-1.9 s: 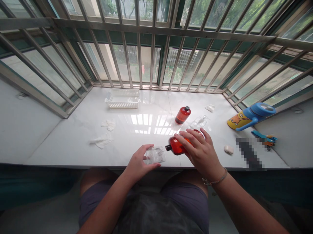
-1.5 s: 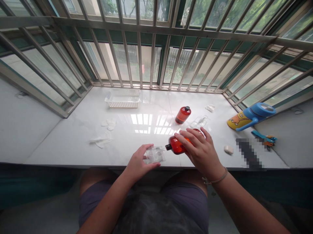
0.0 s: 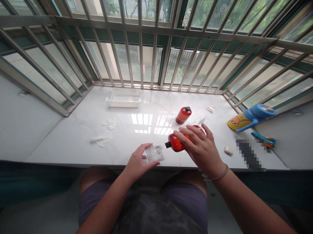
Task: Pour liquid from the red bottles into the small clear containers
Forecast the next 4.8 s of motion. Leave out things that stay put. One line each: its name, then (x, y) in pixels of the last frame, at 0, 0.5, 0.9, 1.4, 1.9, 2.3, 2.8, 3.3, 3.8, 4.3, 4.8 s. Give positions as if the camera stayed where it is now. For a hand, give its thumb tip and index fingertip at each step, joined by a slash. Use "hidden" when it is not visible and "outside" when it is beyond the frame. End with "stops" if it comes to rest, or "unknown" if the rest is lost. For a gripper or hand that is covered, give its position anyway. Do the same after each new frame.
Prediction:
red bottle: (183, 139) (183, 139) (183, 138) (182, 138) (182, 137) (181, 137) (180, 136) (180, 136) (179, 135) (178, 135) (176, 135)
right hand: (185, 140)/(175, 133) (185, 139)/(175, 133) (185, 139)/(173, 132) (185, 138)/(174, 132) (185, 138)/(172, 132) (185, 138)/(172, 133) (184, 138)/(170, 133) (183, 137)/(170, 133) (181, 137)/(167, 135) (179, 137)/(166, 135) (178, 138)/(163, 137)

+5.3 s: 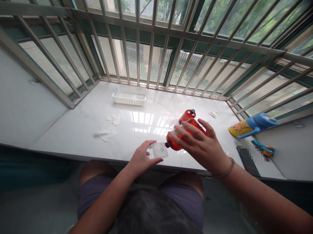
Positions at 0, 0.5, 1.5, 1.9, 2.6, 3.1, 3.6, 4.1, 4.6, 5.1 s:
red bottle: (182, 135) (177, 144) (169, 146) (169, 146) (171, 146) (171, 150) stops
small clear square container: (159, 150) (157, 151) (144, 144) stops
black bottle cap: hidden hidden (199, 143) (197, 144) (184, 145) (177, 147) (173, 149) stops
left hand: (161, 159)/(157, 143) (159, 160)/(155, 144) (143, 149)/(140, 136) (137, 145)/(130, 130) (177, 159)/(174, 134) (176, 158)/(177, 141) (174, 161)/(175, 146) (173, 158)/(170, 140) stops
right hand: (183, 138)/(169, 136) (179, 145)/(175, 134) (186, 148)/(187, 140) (195, 144)/(194, 141) (181, 148)/(178, 143) (176, 150)/(171, 145) (172, 152)/(166, 141) (171, 156)/(179, 141) (173, 158)/(180, 146) (171, 153)/(176, 141)

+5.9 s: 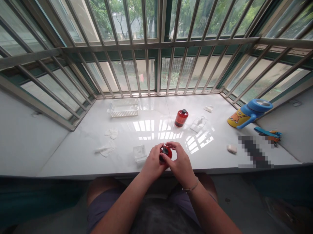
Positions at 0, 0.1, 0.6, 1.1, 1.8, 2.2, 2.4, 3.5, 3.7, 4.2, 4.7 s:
red bottle: (166, 154) (166, 154) (166, 154) (166, 154) (166, 154) (166, 154) (166, 154) (185, 132) stops
black bottle cap: (164, 151) (165, 151) (165, 152) (165, 152) (165, 152) (165, 152) (165, 152) (189, 126) stops
translucent white pump top: (102, 150) (102, 150) (102, 150) (102, 150) (102, 150) (102, 150) (102, 150) (102, 150) (102, 150) (102, 149) (119, 147)
left hand: (167, 162)/(165, 145) (168, 162)/(165, 145) (167, 161)/(166, 145) (169, 162)/(164, 145) (169, 161)/(166, 146) (170, 162)/(166, 145) (169, 161)/(165, 146) (127, 150)/(123, 142) (109, 149)/(111, 145) (100, 151)/(102, 149) (121, 151)/(129, 148)
right hand: (164, 153)/(167, 144) (162, 154)/(167, 144) (164, 153)/(167, 145) (161, 156)/(167, 145) (164, 155)/(163, 141) (163, 156)/(163, 143) (163, 156)/(163, 144) (180, 136)/(191, 122) (187, 139)/(198, 128) (192, 152)/(192, 146) (175, 159)/(174, 152)

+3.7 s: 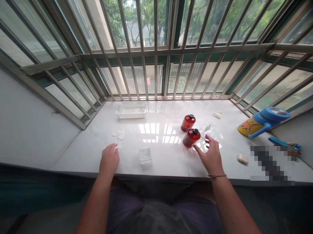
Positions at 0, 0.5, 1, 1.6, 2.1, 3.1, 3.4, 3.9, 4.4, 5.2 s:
small clear square container: (145, 157) (145, 157) (145, 157) (145, 157) (148, 157) (154, 158) (157, 158) stops
translucent white pump top: (118, 147) (113, 149) (135, 149) hidden hidden (152, 156) (155, 155) stops
left hand: (116, 149)/(118, 145) (108, 150)/(109, 149) (129, 152)/(136, 149) (135, 149)/(141, 148) (144, 155)/(151, 155) (158, 162)/(152, 145) (162, 163)/(156, 146) (164, 163)/(156, 146) (163, 164)/(156, 146) (160, 163)/(157, 148)
right hand: (194, 145)/(206, 134) (199, 159)/(199, 153) (181, 164)/(180, 157) (179, 167)/(178, 160) (166, 167)/(163, 161) (155, 161)/(159, 154) (160, 158)/(166, 152) (163, 165)/(167, 150) (164, 163)/(169, 151) (158, 158)/(165, 151)

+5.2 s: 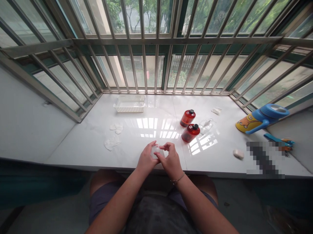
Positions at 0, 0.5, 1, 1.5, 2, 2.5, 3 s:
right hand: (156, 152)/(164, 146) (158, 166)/(162, 154) (166, 163)/(167, 155) (186, 161)/(190, 156) (238, 198)/(254, 198) (196, 166)/(198, 157) (165, 156)/(170, 145)

